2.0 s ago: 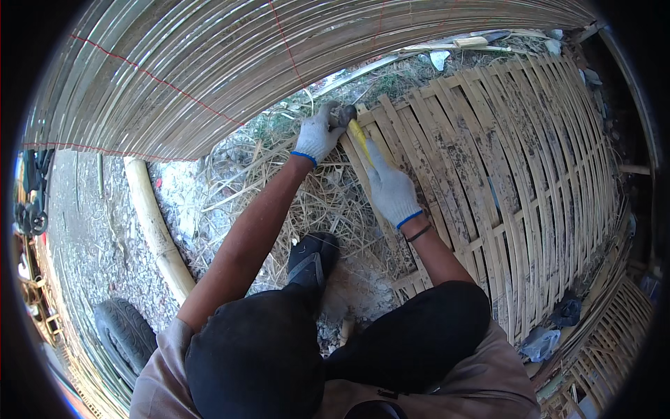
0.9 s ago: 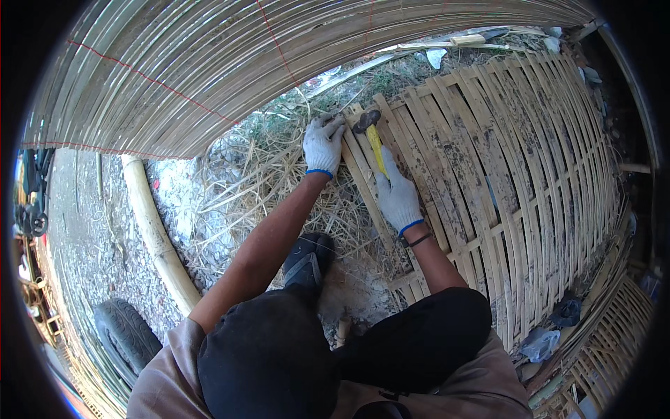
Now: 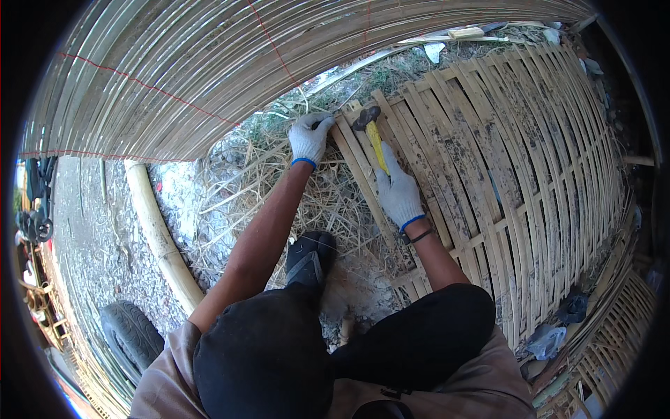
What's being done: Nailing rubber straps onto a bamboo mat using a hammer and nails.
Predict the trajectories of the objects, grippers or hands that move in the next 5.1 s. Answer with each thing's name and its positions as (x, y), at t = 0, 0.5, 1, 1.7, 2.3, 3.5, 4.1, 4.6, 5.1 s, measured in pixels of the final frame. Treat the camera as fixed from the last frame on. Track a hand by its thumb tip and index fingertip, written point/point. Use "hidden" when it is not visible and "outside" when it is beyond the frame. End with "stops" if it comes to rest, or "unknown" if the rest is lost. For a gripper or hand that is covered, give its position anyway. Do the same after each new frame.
yellow-handled hammer: (378, 152) (379, 153) (379, 152) (367, 143) (362, 141) (357, 129) (362, 129) (351, 122) (351, 114)
right hand: (380, 172)/(388, 143) (380, 173)/(389, 142) (380, 172)/(388, 142) (370, 166)/(377, 133) (367, 161)/(371, 129) (368, 156)/(365, 122) (371, 157)/(371, 121) (366, 149)/(361, 113) (364, 143)/(357, 107)

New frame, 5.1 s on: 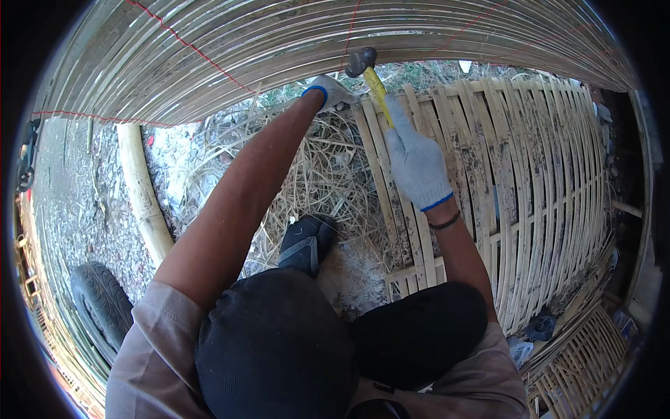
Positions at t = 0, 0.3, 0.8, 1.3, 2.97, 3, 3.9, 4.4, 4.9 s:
yellow-handled hammer: (383, 105) (407, 133) (416, 157) (403, 157) (406, 148) (404, 146) (408, 147) stops
small bunch of nails: hidden hidden (343, 107) (331, 103) hidden hidden (393, 245) hidden hidden
left hand: (359, 100)/(347, 102) (356, 102)/(352, 104) (351, 118)/(353, 102) (347, 115)/(343, 104) (342, 98)/(339, 96) (339, 98)/(336, 96) (399, 254)/(403, 252) (393, 267)/(400, 269) (387, 169)/(393, 167)
right hand: (390, 137)/(392, 99) (414, 156)/(419, 126) (416, 175)/(426, 159) (406, 177)/(414, 166) (401, 167)/(409, 162) (401, 166)/(408, 159) (406, 163)/(410, 161) (405, 165)/(410, 161) (410, 168)/(418, 165)

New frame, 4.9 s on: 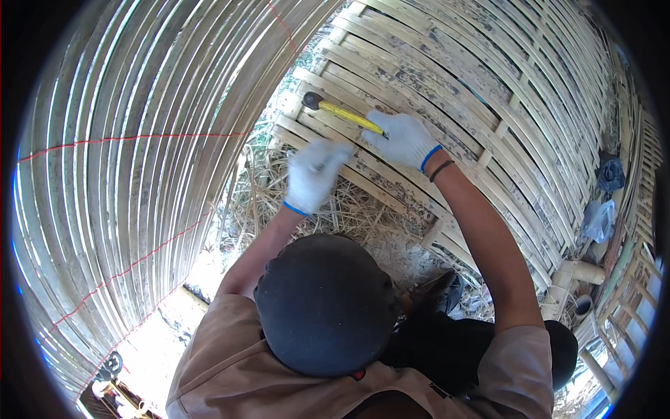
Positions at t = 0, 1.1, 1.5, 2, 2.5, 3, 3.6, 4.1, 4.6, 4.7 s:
yellow-handled hammer: (354, 118) (353, 121) (328, 123) (306, 125) (315, 124) (307, 129) (322, 127) (314, 133) (314, 129) (306, 127)
left hand: (343, 157)/(347, 150) (285, 121)/(283, 118) (289, 121)/(287, 117) (291, 120)/(288, 117) (292, 120)/(289, 116) (290, 122)/(288, 118) (288, 118)/(285, 114) (293, 119)/(288, 117) (279, 114)/(277, 112) (281, 114)/(278, 114)
right hand: (365, 135)/(372, 123) (366, 137)/(372, 127) (340, 146)/(337, 113) (325, 149)/(313, 113) (328, 151)/(320, 116) (328, 152)/(316, 119) (340, 153)/(332, 122) (330, 157)/(321, 124) (332, 154)/(320, 120) (326, 153)/(313, 117)

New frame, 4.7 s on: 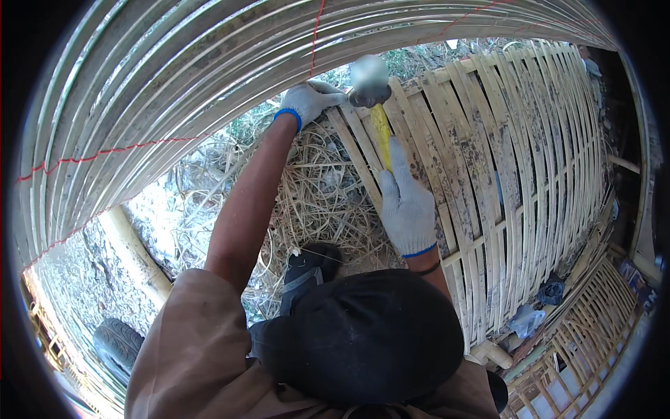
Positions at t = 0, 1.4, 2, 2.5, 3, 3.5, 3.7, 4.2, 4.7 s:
yellow-handled hammer: (384, 140) (401, 108) (397, 129) (417, 117) (393, 130) (397, 123) (418, 124) (383, 139) (386, 129)
right hand: (385, 175)/(398, 138) (407, 146)/(412, 98) (406, 161)/(410, 123) (417, 157)/(426, 111) (402, 164)/(397, 123) (410, 161)/(407, 119) (410, 155)/(408, 115) (407, 171)/(397, 132) (408, 169)/(395, 129)

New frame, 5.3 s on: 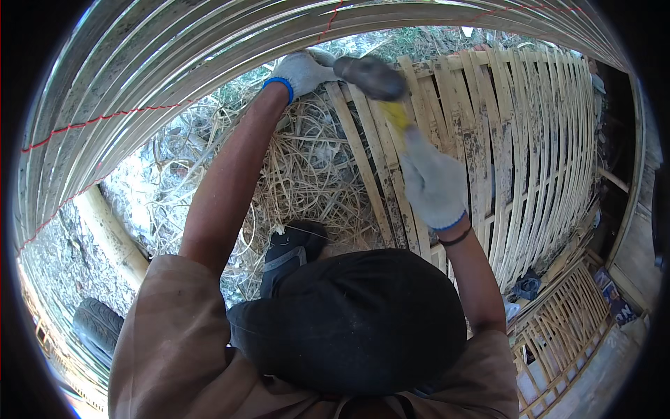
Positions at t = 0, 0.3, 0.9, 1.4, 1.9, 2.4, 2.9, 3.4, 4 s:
yellow-handled hammer: (399, 126) (399, 108) (402, 107) (414, 98) (380, 92) (345, 99) (368, 94) (401, 114) (409, 118)
right hand: (405, 152)/(400, 112) (401, 156)/(400, 113) (419, 156)/(410, 118) (431, 151)/(421, 113) (414, 135)/(395, 106) (392, 146)/(352, 105) (407, 144)/(374, 102) (416, 146)/(407, 111) (400, 152)/(403, 114)

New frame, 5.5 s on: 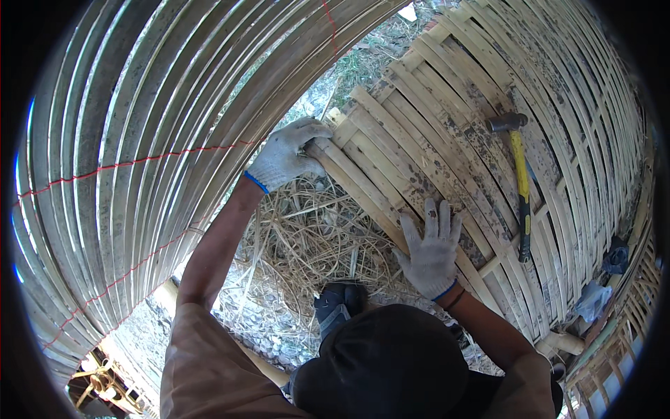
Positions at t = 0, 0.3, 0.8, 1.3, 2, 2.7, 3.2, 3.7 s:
reddish-brown wooden block: (594, 331) (594, 331) (594, 331) (594, 331) (594, 331) (586, 329) (587, 312) (602, 334)
left hand: (322, 174)/(332, 136) (312, 169)/(309, 138) (317, 142)/(296, 135) (328, 79)/(301, 74) (390, 33)/(362, 22) (458, 4)/outside outside (297, 127)/(274, 125)
right hand: (399, 251)/(408, 213) (455, 274)/(464, 232) (470, 347)/(475, 345) (455, 323)/(457, 315) (521, 375)/(522, 363) (593, 324)/(585, 318) (587, 325)/(586, 313) (588, 348)/(592, 354)

